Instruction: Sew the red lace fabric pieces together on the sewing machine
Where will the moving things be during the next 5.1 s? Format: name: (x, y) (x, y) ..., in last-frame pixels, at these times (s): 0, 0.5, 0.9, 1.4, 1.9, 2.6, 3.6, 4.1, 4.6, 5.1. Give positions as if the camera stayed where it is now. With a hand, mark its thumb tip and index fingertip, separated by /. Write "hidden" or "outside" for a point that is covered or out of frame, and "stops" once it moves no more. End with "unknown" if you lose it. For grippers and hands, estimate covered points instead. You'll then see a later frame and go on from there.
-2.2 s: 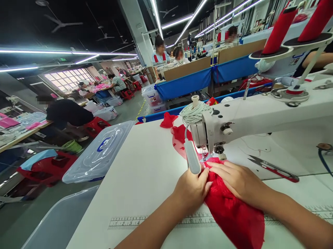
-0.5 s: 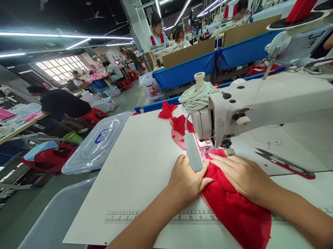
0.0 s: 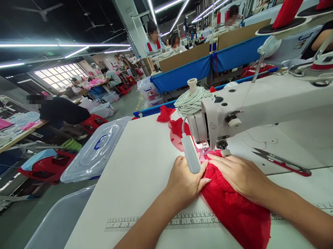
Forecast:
red lace fabric piece: (234, 201) (233, 200) (231, 198) (231, 198) (230, 197) (223, 189) (230, 197) (229, 196) (229, 194) (228, 192)
left hand: (211, 177)/(205, 164) (219, 191)/(207, 176) (218, 189)/(208, 168) (223, 203)/(210, 169) (220, 194)/(209, 164) (216, 188)/(208, 171) (223, 205)/(211, 173) (222, 202)/(210, 173) (220, 200)/(210, 171) (218, 194)/(209, 165)
right hand: (223, 168)/(208, 163) (223, 170)/(208, 163) (232, 174)/(213, 168) (235, 175)/(213, 168) (232, 168)/(213, 165) (234, 174)/(213, 174) (237, 174)/(222, 180) (235, 175)/(221, 181) (233, 172)/(225, 180) (234, 170)/(218, 172)

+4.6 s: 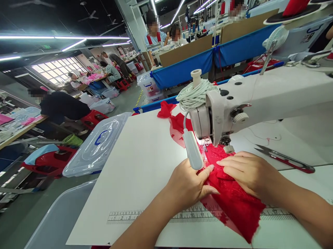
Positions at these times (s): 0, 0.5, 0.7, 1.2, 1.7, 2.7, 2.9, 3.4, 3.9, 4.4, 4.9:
red lace fabric piece: (230, 190) (229, 188) (228, 187) (227, 184) (228, 185) (226, 182) (224, 180) (220, 180) (221, 179) stops
left hand: (221, 196)/(211, 167) (218, 190)/(210, 162) (218, 189)/(210, 161) (219, 189)/(210, 160) (224, 192)/(211, 168) (223, 192)/(212, 162) (219, 187)/(211, 160) (222, 191)/(210, 168) (222, 193)/(213, 167) (225, 199)/(213, 165) (223, 195)/(212, 162)
right hand: (234, 168)/(226, 176) (235, 166)/(219, 168) (234, 165)/(219, 168) (238, 164)/(215, 162) (237, 170)/(224, 177) (235, 164)/(222, 170) (234, 162)/(222, 168) (230, 172)/(214, 173) (234, 172)/(225, 177) (234, 170)/(230, 178) (235, 165)/(228, 174)

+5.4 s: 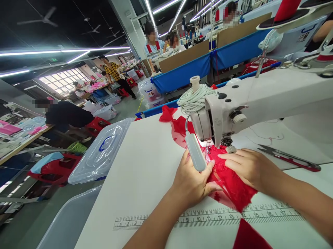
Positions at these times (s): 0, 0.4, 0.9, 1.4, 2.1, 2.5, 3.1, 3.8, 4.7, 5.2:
red lace fabric piece: (225, 177) (225, 178) (223, 176) (224, 176) (222, 174) (223, 171) (222, 156) (224, 157) (224, 154) (225, 171)
left hand: (225, 190)/(214, 160) (224, 190)/(213, 161) (199, 152)/(198, 156) (190, 141)/(193, 134) (212, 194)/(213, 196) (223, 182)/(219, 180) (205, 157)/(208, 163) (213, 155)/(209, 160) (216, 165)/(208, 167) (205, 169)/(212, 172)
right hand: (238, 162)/(233, 172) (239, 164)/(231, 172) (235, 158)/(214, 156) (230, 154)/(222, 156) (247, 185)/(227, 171) (243, 171)/(229, 173) (235, 161)/(234, 164) (242, 156)/(231, 149) unknown

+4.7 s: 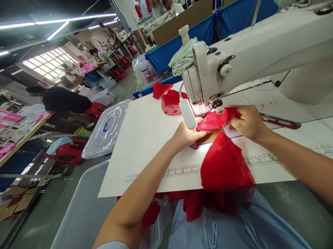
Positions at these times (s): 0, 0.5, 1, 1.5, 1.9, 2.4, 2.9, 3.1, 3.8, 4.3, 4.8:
red lace fabric piece: (214, 120) (215, 135) (214, 136) (214, 136) (214, 136) (214, 137) (213, 137) (214, 136) (215, 135) (214, 135) (213, 133)
left hand: (207, 131)/(200, 132) (198, 135)/(204, 138) (215, 149)/(209, 134) (216, 154)/(207, 133) (216, 153)/(208, 132) (216, 152)/(208, 131) (215, 149)/(207, 129) (219, 154)/(206, 130) (220, 154)/(206, 129) (218, 147)/(208, 135) (222, 159)/(208, 134)

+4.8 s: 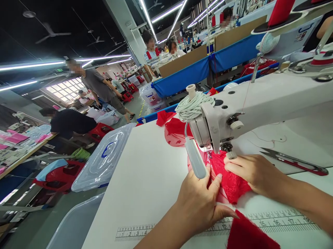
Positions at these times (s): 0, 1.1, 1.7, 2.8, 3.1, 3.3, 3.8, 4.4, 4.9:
red lace fabric piece: (227, 177) (226, 175) (216, 168) (219, 164) (220, 163) (220, 161) (219, 160) (223, 165) (223, 168)
left hand: (246, 223)/(220, 175) (240, 208)/(218, 169) (206, 181)/(210, 187) (204, 171)/(212, 172) (212, 170)/(216, 170) (211, 169)/(209, 175) (210, 169)/(200, 171) (214, 173)/(208, 179) (210, 177)/(214, 181)

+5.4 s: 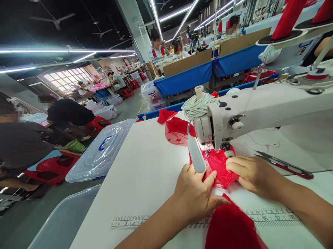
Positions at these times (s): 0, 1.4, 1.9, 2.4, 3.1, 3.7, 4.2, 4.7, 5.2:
red lace fabric piece: (219, 167) (217, 166) (216, 165) (215, 164) (215, 157) stops
red lace fabric piece: (232, 226) (232, 226) (232, 226) (232, 226) (231, 219) (227, 217) (226, 214) (230, 216) (230, 215)
left hand: (232, 204)/(215, 174) (226, 195)/(212, 166) (239, 211)/(216, 170) (230, 198)/(212, 165) (206, 166)/(211, 170) (209, 166)/(213, 168) (214, 175)/(213, 175) (239, 209)/(216, 172) (241, 207)/(214, 168)
right hand: (242, 171)/(233, 177) (236, 167)/(230, 174) (237, 166)/(231, 174) (233, 161)/(228, 169) (219, 169)/(214, 169) (218, 168)/(216, 164) (230, 167)/(222, 172) (232, 168)/(228, 177) (230, 165)/(229, 174)

